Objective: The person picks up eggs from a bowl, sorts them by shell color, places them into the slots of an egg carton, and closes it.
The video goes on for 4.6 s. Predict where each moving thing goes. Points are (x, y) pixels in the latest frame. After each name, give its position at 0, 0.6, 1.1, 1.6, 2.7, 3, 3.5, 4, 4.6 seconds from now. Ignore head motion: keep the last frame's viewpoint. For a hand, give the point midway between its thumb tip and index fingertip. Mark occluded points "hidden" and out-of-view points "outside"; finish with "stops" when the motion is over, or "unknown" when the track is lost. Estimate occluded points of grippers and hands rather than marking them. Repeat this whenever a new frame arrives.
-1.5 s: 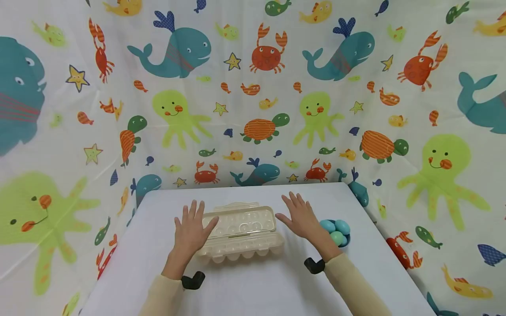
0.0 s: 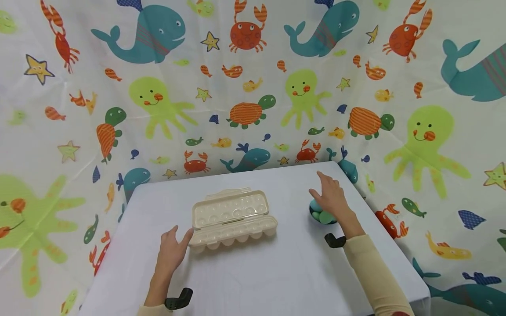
green egg: (326, 217) (326, 217) (326, 217) (327, 216) (322, 211) (293, 202) (239, 207) (201, 226) (195, 235)
left hand: (177, 229) (184, 241) (184, 247) (186, 252) (184, 255) stops
right hand: (311, 182) (332, 201) (328, 213) (325, 215) (319, 208) (290, 201) (235, 207) (195, 228) (190, 237)

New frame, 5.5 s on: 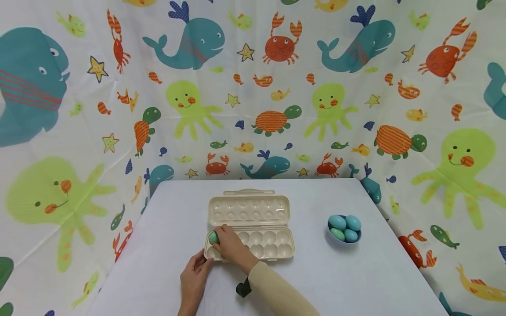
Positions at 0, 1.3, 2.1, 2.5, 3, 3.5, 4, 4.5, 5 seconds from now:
blue egg: (337, 222) (337, 222) (337, 222) (331, 220) (331, 220) (331, 219) (323, 209) (297, 207) (263, 214)
right hand: (208, 239) (292, 199) (330, 214) (330, 220) (330, 221) (329, 220) (320, 209) (293, 206) (257, 214)

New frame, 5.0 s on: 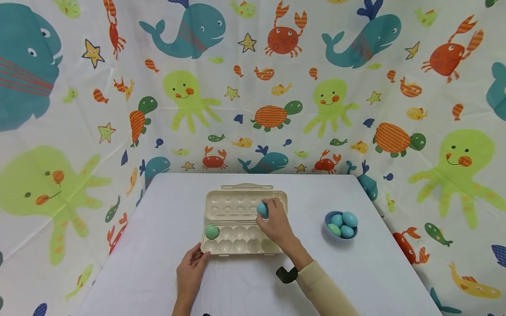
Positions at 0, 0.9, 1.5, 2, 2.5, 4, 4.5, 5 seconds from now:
blue egg: (263, 210) (215, 235) (208, 243) stops
right hand: (256, 210) (208, 237) (201, 244) (203, 246) (202, 247) (240, 224) (278, 212) (316, 205)

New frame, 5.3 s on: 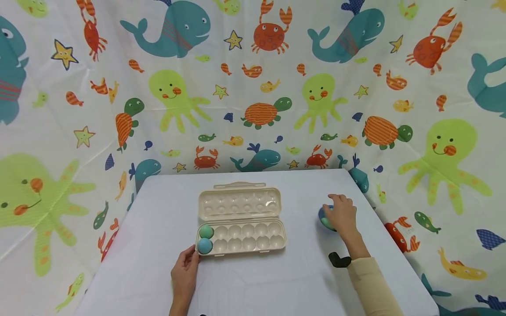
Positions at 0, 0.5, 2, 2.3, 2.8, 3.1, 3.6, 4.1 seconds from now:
blue egg: (341, 211) (339, 209) (337, 208) (331, 203) (315, 198) (301, 200) (272, 210) (244, 223)
right hand: (324, 201) (334, 207) (335, 208) (329, 202) (311, 197) (297, 198) (267, 211) (238, 224)

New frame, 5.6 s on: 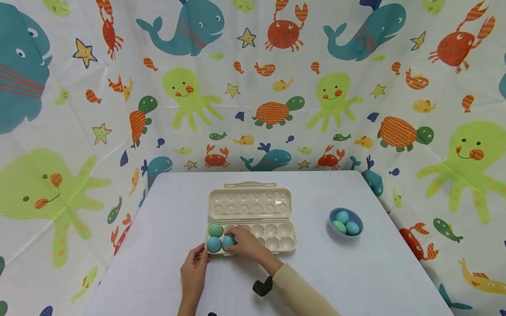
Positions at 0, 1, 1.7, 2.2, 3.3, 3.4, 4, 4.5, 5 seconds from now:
right hand: (220, 244) (226, 238) (264, 214) (299, 208) (333, 222) stops

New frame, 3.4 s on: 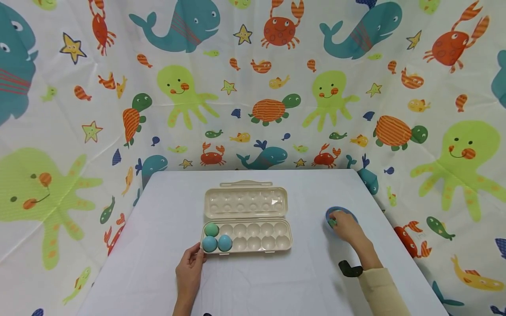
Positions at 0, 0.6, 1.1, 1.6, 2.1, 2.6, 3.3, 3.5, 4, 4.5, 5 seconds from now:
green egg: (332, 222) (332, 223) (333, 223) (333, 221) (332, 217) (324, 207) (286, 207) (269, 208) (238, 217) (227, 225) (224, 229)
right hand: (329, 223) (330, 223) (330, 226) (327, 224) (327, 218) (320, 207) (281, 207) (264, 209) (233, 219) (222, 226) (219, 230)

